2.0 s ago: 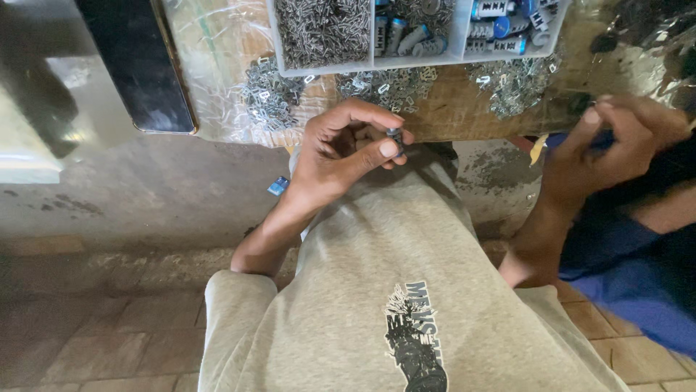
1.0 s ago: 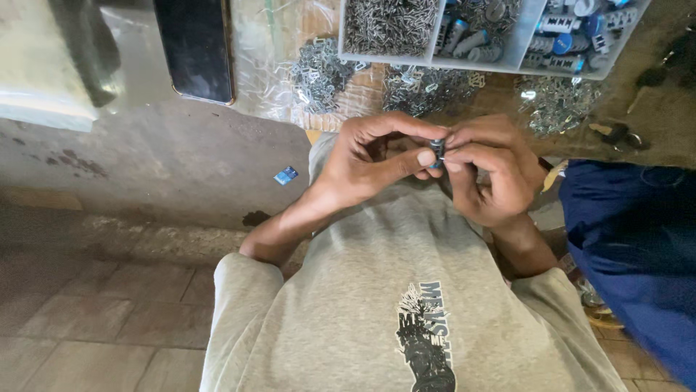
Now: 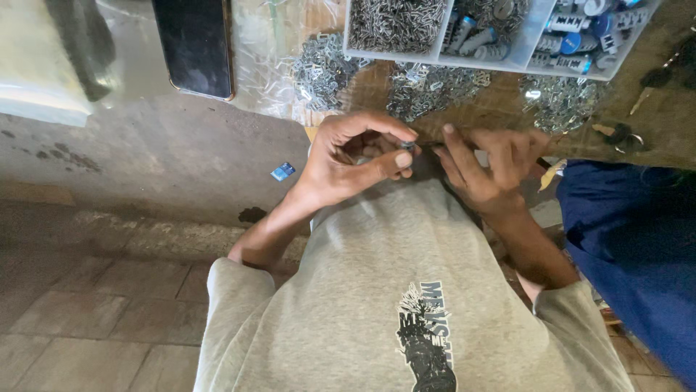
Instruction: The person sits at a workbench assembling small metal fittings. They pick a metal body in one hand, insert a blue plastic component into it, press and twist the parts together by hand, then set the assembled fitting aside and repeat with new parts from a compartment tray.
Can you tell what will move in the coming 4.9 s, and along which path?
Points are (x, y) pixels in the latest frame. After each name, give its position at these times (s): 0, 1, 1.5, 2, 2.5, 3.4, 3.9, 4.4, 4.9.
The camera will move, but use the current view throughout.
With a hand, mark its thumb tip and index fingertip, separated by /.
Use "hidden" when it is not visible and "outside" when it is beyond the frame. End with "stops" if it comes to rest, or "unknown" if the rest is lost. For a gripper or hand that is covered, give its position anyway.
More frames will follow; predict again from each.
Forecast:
grey lock cylinder with blue cap: (408, 150) (421, 169) (427, 160) (412, 192) (283, 115) (332, 141) (348, 171) (315, 137) (335, 143)
left hand: (404, 160)/(412, 136) (416, 178)/(423, 160) (422, 168)/(432, 147) (402, 189)/(407, 179) (277, 113)/(268, 97) (325, 140)/(330, 120) (340, 171)/(346, 155) (315, 143)/(312, 120) (329, 148)/(331, 123)
right hand: (442, 147)/(448, 132) (436, 164)/(456, 137) (437, 158)/(438, 161) (410, 183)/(438, 149) (348, 138)/(350, 95) (355, 137)/(359, 133) (347, 164)/(370, 139) (348, 135)/(355, 130) (339, 141)/(342, 139)

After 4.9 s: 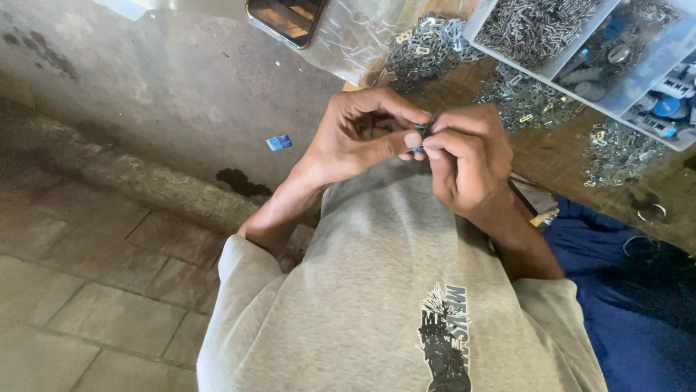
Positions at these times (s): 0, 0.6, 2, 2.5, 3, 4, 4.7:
grey lock cylinder with blue cap: (420, 138) (390, 120) (440, 154) (477, 191) (486, 176) hidden hidden
keys with black heads: (646, 205) (646, 205) (646, 205) (638, 214) (627, 226) hidden hidden
left hand: (412, 141)/(423, 118) (384, 122)/(389, 99) (437, 153)/(448, 133) (466, 199)/(487, 181) (481, 191)/(488, 168) (471, 156)/(470, 132) (572, 58)/(584, 57)
right hand: (425, 137)/(436, 137) (419, 138)/(436, 101) (437, 160)/(450, 169) (615, 214)/(638, 199) (628, 223)/(625, 203) outside (680, 198)/(671, 219)

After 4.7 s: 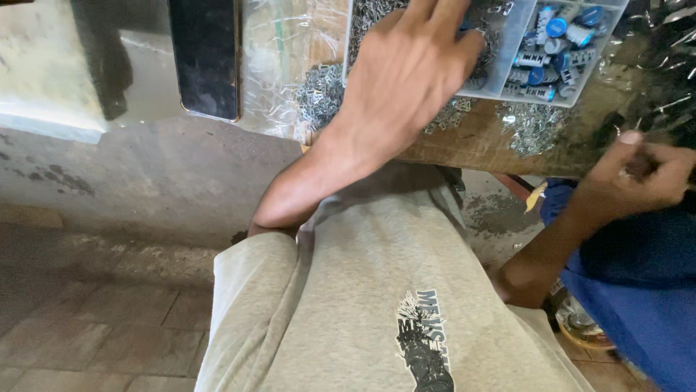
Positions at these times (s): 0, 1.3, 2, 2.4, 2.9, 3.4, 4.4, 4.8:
grey lock cylinder with blue cap: hidden (323, 14) (384, 62) (401, 77) (406, 81) (403, 83) (402, 84) (405, 90)
keys with black heads: (639, 163) (593, 136) stops
left hand: (443, 49)/(451, 45) (335, 31)/(312, 6) (382, 68)/(377, 41) (393, 81)/(395, 56) (397, 83)/(402, 59) (396, 85)/(400, 59) (391, 90)/(392, 67) (396, 98)/(396, 72)
right hand: (633, 131)/(636, 153) (421, 40)/(430, 29) (431, 42)/(444, 53) (418, 65)/(425, 67) (421, 69)/(431, 71) (406, 80)/(423, 73) (414, 83)/(424, 81) (414, 84)/(425, 82)

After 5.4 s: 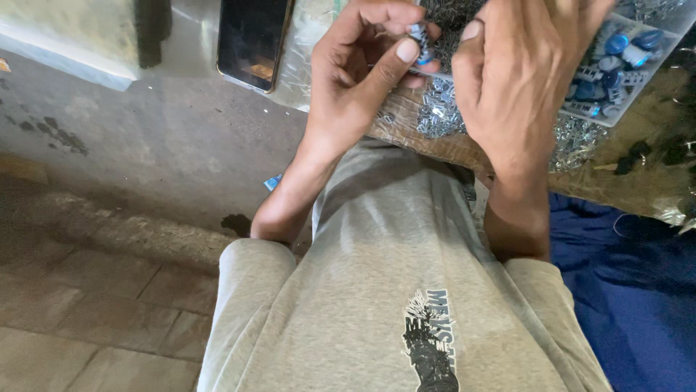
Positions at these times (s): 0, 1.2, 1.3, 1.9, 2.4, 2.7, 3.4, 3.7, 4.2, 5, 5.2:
grey lock cylinder with blue cap: (420, 44) (452, 72) (452, 72) (456, 77) (454, 80) (454, 80) (457, 41) (439, 64) (467, 172) (462, 178) (466, 183)
keys with black heads: (629, 159) (629, 159) (629, 159) (629, 159) (629, 159) (629, 159) (629, 159) (647, 172) (616, 173) stops
left hand: (408, 50)/(410, 23) (445, 75)/(454, 49) (445, 74)/(454, 48) (448, 79)/(460, 55) (448, 80)/(459, 59) (448, 81)/(461, 61) (430, 46)/(444, 19) (422, 71)/(428, 47) (457, 172)/(467, 154) (454, 180)/(463, 164) (457, 185)/(469, 168)
right hand: (481, 37)/(486, 32) (463, 66)/(482, 70) (460, 68)/(479, 70) (464, 72)/(475, 72) (465, 67)/(480, 74) (466, 73)/(484, 79) (687, 126)/(681, 114) (619, 174)/(629, 166) (499, 178)/(527, 155) (477, 184)/(483, 178) (480, 186)/(487, 190)

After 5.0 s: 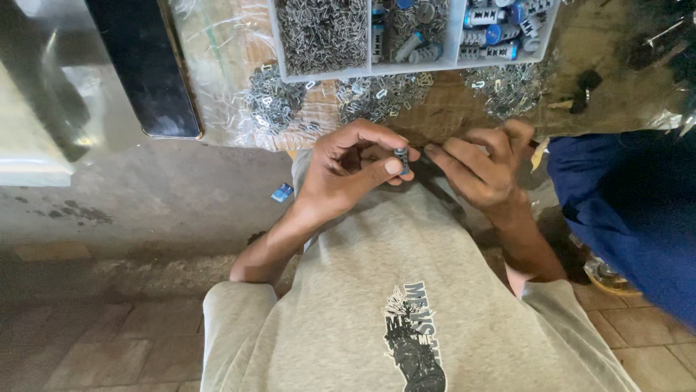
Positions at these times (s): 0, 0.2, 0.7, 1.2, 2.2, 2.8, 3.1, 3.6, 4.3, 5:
grey lock cylinder with blue cap: (401, 160) (408, 164) (408, 165) (408, 163) (403, 171) (376, 167) (371, 159) (379, 161) (378, 155) (382, 156)
left hand: (395, 165)/(398, 146) (400, 168)/(407, 147) (399, 174)/(408, 150) (403, 170)/(411, 149) (397, 172)/(405, 153) (371, 170)/(375, 156) (367, 166)/(370, 147) (376, 162)/(378, 146) (373, 156)/(379, 136) (378, 158)/(383, 137)
right hand: (432, 155)/(432, 148) (427, 161)/(432, 164) (412, 165)/(418, 161) (403, 171)/(432, 177) (406, 167)/(409, 166) (387, 161)/(399, 124) (406, 138)/(405, 134) (419, 131)/(412, 123) (410, 136)/(407, 124) (405, 139)/(408, 129)

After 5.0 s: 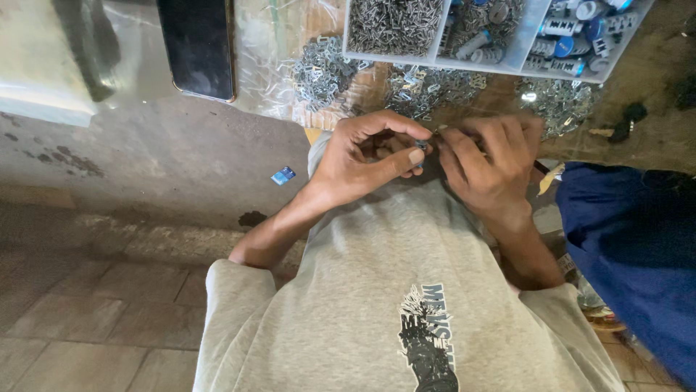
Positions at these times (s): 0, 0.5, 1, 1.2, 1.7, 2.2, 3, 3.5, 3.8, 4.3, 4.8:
grey lock cylinder with blue cap: (421, 154) (421, 154) (428, 157) (427, 157) (411, 159) (423, 166) (410, 164) (417, 160) (414, 159) (329, 153) (350, 151)
left hand: (417, 156)/(425, 135) (416, 158)/(424, 136) (419, 158)/(430, 137) (424, 163)/(434, 143) (411, 166)/(418, 145) (413, 168)/(424, 146) (408, 173)/(414, 151) (410, 167)/(419, 146) (409, 162)/(417, 141) (329, 155)/(326, 139) (351, 155)/(349, 142)
right hand: (443, 141)/(450, 131) (453, 145)/(460, 142) (428, 160)/(446, 167) (422, 168)/(450, 178) (435, 153)/(442, 147) (419, 167)/(432, 178) (427, 166)/(432, 164) (431, 154)/(439, 155) (412, 160)/(431, 170) (357, 152)/(369, 116) (380, 135)/(385, 136)

